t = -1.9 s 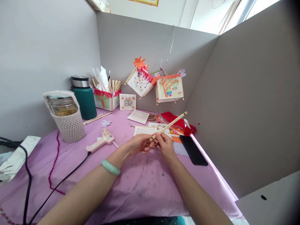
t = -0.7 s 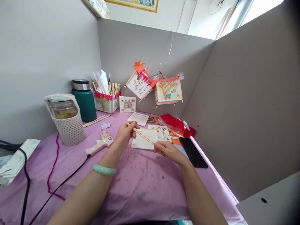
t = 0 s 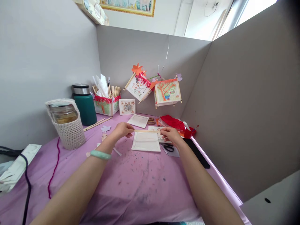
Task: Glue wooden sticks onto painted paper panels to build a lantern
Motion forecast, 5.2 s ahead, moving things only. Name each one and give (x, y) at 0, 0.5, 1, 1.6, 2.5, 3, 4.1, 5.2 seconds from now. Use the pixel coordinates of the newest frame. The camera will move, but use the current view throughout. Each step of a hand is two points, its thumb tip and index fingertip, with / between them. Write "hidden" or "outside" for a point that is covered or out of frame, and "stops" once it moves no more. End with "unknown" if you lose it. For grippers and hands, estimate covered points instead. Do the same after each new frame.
pair of bound wooden sticks: (147, 131) (146, 131) (145, 131) (144, 131) (141, 164) (140, 162) (141, 166) (141, 165)
left hand: (134, 132)/(134, 131) (133, 131)/(133, 130) (131, 129)/(131, 129) (130, 129)/(130, 129) (119, 163)/(122, 162) (122, 158)/(124, 161) (122, 165)/(121, 167) unknown
right hand: (160, 132)/(160, 132) (161, 133)/(158, 133) (160, 133)/(157, 131) (160, 132)/(158, 130) (164, 165)/(162, 166) (160, 160)/(160, 165) (162, 168)/(160, 168) (164, 158)/(163, 164)

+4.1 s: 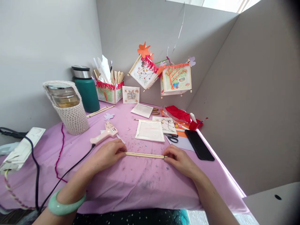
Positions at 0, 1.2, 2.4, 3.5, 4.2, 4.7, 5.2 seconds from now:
pink hot glue gun: (107, 133) hidden (153, 154) (151, 154) (146, 154) (140, 153) (135, 154)
right hand: (166, 158)/(164, 157) (169, 148)/(167, 154) stops

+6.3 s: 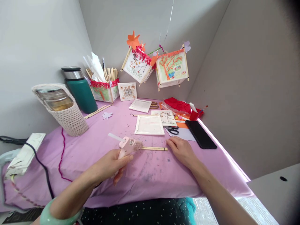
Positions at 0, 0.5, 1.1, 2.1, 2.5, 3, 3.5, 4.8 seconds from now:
pink hot glue gun: (128, 148) (125, 149) (119, 150) (115, 148) (111, 149) (112, 148) (111, 150) (106, 136)
left hand: (134, 156)/(123, 170) (131, 156)/(118, 171) (125, 159)/(111, 176) (121, 157)/(108, 173) (117, 158)/(103, 175) (118, 157)/(103, 174) (117, 160)/(101, 176) (108, 141)/(104, 134)

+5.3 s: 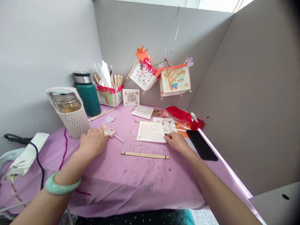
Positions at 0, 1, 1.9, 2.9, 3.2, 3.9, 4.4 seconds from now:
paper panel painted with an orange tree: (151, 132) (163, 119) (151, 118) (150, 127) stops
left hand: (108, 135)/(101, 133) (161, 123)/(165, 118) (136, 119)/(136, 123) (134, 133)/(131, 137) (135, 133)/(131, 138) (134, 133)/(131, 138) (135, 133)/(132, 135)
right hand: (166, 137)/(167, 141) (162, 133)/(162, 136) (167, 131)/(163, 129) (163, 137)/(164, 142) stops

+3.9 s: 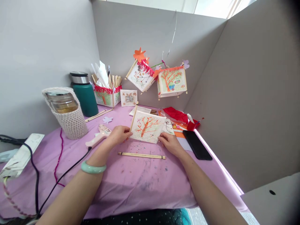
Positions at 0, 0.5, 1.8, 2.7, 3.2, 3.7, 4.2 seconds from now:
paper panel painted with an orange tree: (147, 128) (147, 127) (147, 127) (150, 127) (152, 124) (149, 134) (149, 137)
left hand: (131, 134)/(129, 138) (133, 133)/(130, 136) (133, 131)/(130, 134) (134, 129)/(131, 134) (137, 113)/(140, 109) (142, 119)/(143, 115) (144, 121)/(146, 119)
right hand: (160, 137)/(161, 142) (159, 137)/(161, 142) (160, 138)/(160, 141) (167, 130)/(165, 126) (165, 135)/(166, 136) (160, 148)/(157, 146) (162, 151)/(157, 151)

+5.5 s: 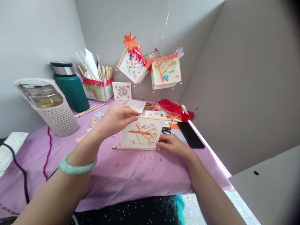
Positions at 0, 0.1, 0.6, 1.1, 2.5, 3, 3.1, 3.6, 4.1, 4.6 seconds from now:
paper panel painted with an orange tree: (142, 133) (142, 133) (142, 133) (142, 133) (142, 132) (142, 133) (141, 133) (140, 131) (143, 127) (146, 122)
left hand: (138, 118)/(141, 115) (138, 117)/(141, 115) (126, 115)/(125, 101) (123, 142)/(124, 141) (114, 148)/(117, 143) (115, 148)/(118, 148) (115, 148)/(119, 147) (118, 148)/(120, 149) stops
right hand: (158, 144)/(159, 148) (158, 144)/(159, 148) (158, 145)/(161, 149) (157, 145)/(160, 149) (157, 145)/(160, 149) (157, 145)/(160, 149) (157, 145)/(160, 148) (155, 142)/(159, 146) (155, 140)/(158, 143) (157, 137)/(157, 139)

